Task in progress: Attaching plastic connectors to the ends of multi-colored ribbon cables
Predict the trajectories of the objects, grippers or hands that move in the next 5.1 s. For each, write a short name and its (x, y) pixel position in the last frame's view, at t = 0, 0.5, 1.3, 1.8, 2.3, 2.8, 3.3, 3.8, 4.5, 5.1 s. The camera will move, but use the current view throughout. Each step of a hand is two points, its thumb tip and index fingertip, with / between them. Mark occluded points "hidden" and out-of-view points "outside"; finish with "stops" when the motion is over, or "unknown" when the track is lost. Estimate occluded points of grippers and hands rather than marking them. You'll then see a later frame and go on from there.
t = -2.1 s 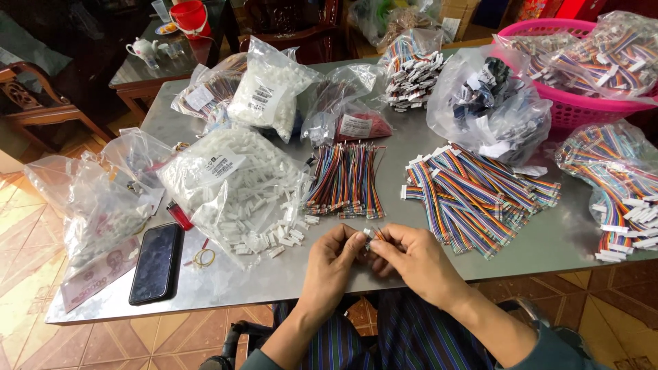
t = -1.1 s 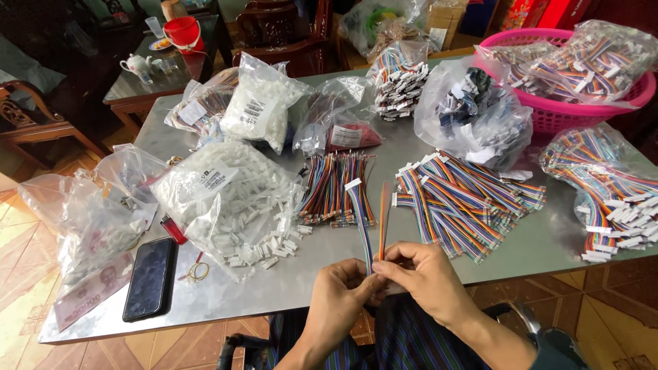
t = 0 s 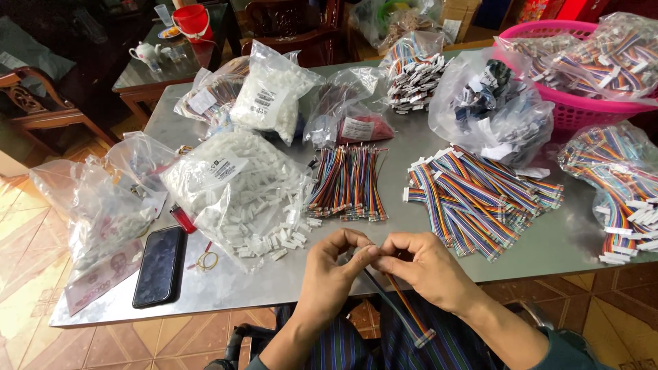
rainbow ribbon cable with white connector: (398, 301) (413, 287) (418, 293) (419, 294) (417, 293) (419, 292) (414, 287) (392, 290) (400, 293) hidden
left hand: (376, 248)/(369, 251) (370, 259)/(370, 245) (364, 242)/(369, 237) (368, 244)/(371, 239) (372, 249)/(371, 238) (374, 250)/(373, 240) (366, 246)/(366, 234) (371, 248)/(368, 240) (374, 251)/(373, 241) (354, 234)/(356, 227)
right hand: (371, 260)/(380, 270) (385, 241)/(385, 250) (383, 246)/(381, 252) (384, 245)/(386, 256) (384, 247)/(382, 251) (380, 249)/(385, 259) (379, 249)/(380, 254) (378, 254)/(382, 261) (378, 253)/(385, 264) (398, 188)/(406, 186)

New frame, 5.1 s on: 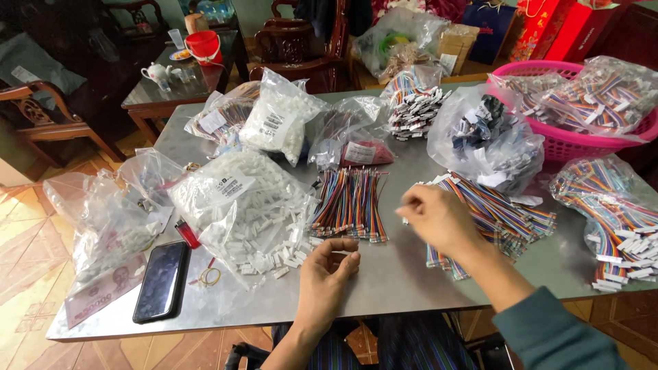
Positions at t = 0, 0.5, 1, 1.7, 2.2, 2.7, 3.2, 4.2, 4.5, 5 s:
rainbow ribbon cable: hidden hidden (369, 200) (365, 168) (366, 245) (381, 267) (392, 258) (406, 322) (402, 329) (409, 310)
left hand: (356, 254)/(357, 247) (359, 255)/(360, 254) (359, 257)/(360, 256) (356, 253)/(358, 255) (372, 283)/(370, 291) (377, 290)/(373, 301) (384, 303)/(380, 312) (378, 277)/(375, 268) (382, 283)/(376, 289) (374, 277)/(368, 264)
right hand: (399, 211)/(406, 210) (380, 222)/(383, 226) (371, 217)/(382, 231) (389, 195)/(387, 210) (377, 287)/(381, 301) (386, 283)/(386, 288) (376, 288)/(371, 284) (377, 283)/(387, 290) (373, 293)/(377, 303) (377, 281)/(378, 284)

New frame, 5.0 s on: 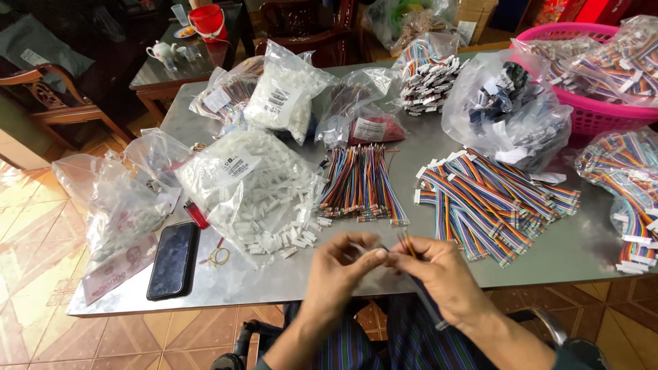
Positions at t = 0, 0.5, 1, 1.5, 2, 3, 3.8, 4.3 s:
rainbow ribbon cable: (421, 288) (423, 275) (430, 267) (414, 256) (412, 255) (413, 250) (410, 250) (406, 252)
small white plastic connector: hidden hidden hidden (373, 235) (378, 237) (387, 243) stops
left hand: (384, 255)/(378, 242) (337, 235)/(329, 223) (374, 241)/(374, 245) (374, 237)/(377, 231) (374, 237)/(384, 224) (380, 251)/(389, 232) stops
right hand: (387, 259)/(389, 263) (394, 249)/(397, 256) (397, 249)/(403, 259) (393, 249)/(404, 260) (390, 250)/(394, 261) (394, 256)/(410, 266) (393, 249)/(400, 260) (393, 250)/(393, 259)

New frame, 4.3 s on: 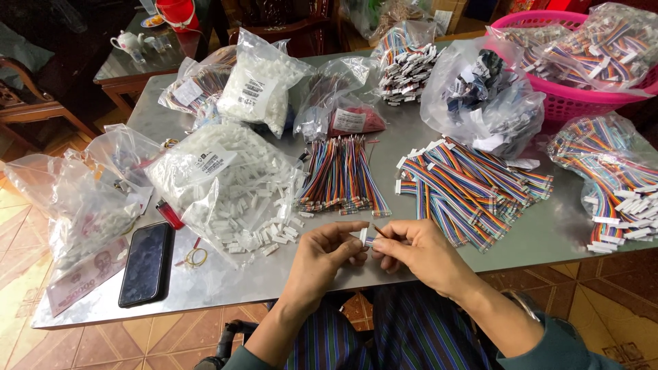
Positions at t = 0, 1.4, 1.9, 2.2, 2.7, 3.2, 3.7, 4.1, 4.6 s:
rainbow ribbon cable: (387, 245) (377, 247) (374, 243) (377, 242) (403, 251) (372, 216) (394, 258) (393, 296) (398, 281)
small white plastic connector: (364, 235) (365, 232) (366, 231) (365, 229) (394, 200) (356, 169) (363, 211) (337, 253) (360, 247)
left hand: (360, 242)/(368, 225) (364, 234)/(366, 249) (360, 232)/(360, 249) (358, 229)/(355, 247) (420, 295)/(409, 279) (388, 261)/(380, 275) (409, 299)/(389, 307) (366, 241)/(363, 249) (366, 238)/(367, 245)
right hand: (374, 243)/(374, 252) (367, 244)/(374, 259) (369, 240)/(367, 248) (367, 246)/(371, 258) (393, 216)/(394, 218) (376, 247)/(381, 254) (393, 224)/(395, 230) (364, 262)/(373, 272) (370, 249)/(371, 255)

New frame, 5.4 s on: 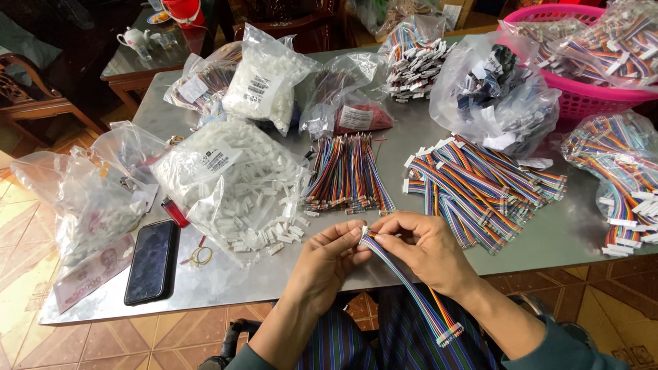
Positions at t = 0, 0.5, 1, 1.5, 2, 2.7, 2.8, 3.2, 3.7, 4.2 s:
rainbow ribbon cable: (414, 285) (417, 284) (422, 287) (401, 255) (395, 251) (388, 246) (388, 246) hidden hidden hidden
rainbow ribbon cable: hidden hidden hidden hidden hidden hidden hidden hidden (389, 166) (367, 213)
left hand: (358, 231)/(363, 226) (361, 233)/(366, 227) (373, 242)/(370, 230) (369, 238)/(366, 229) (368, 237)/(366, 228) (372, 239)/(368, 233) (373, 239)/(371, 233) (368, 231)/(369, 225) (368, 232)/(372, 228) (367, 249)/(370, 244)
right hand: (377, 238)/(377, 245) (378, 234)/(381, 245) (383, 235)/(387, 248) (376, 238)/(382, 248) (377, 237)/(382, 248) (375, 238)/(379, 249) (378, 239)/(383, 250) (393, 182)/(405, 176) (399, 184)/(402, 176) (367, 264)/(368, 248)

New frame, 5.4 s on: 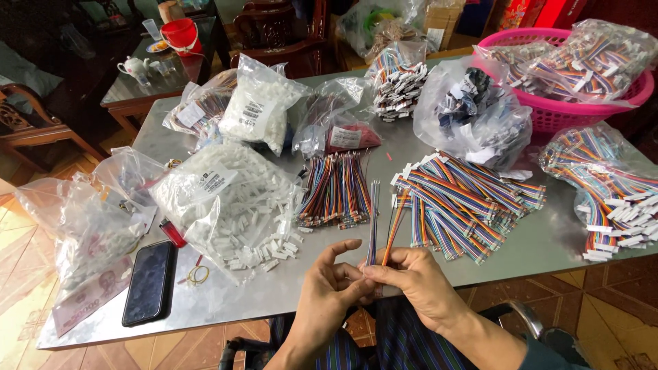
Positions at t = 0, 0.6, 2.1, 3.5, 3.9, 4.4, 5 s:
rainbow ribbon cable: (381, 232) (395, 247) (391, 296) (416, 271) (409, 272) (399, 267) (387, 255)
left hand: (374, 281)/(361, 245) (389, 293)/(375, 251) (356, 254)/(354, 269) (353, 264)/(353, 255) (354, 255)/(359, 251) (360, 250)/(356, 242) (348, 239)/(354, 231)
right hand: (363, 270)/(363, 272) (377, 249)/(387, 255) (359, 266)/(356, 274) (383, 244)/(389, 253) (375, 249)/(380, 260) (374, 245)/(370, 253) (368, 250)/(379, 262)

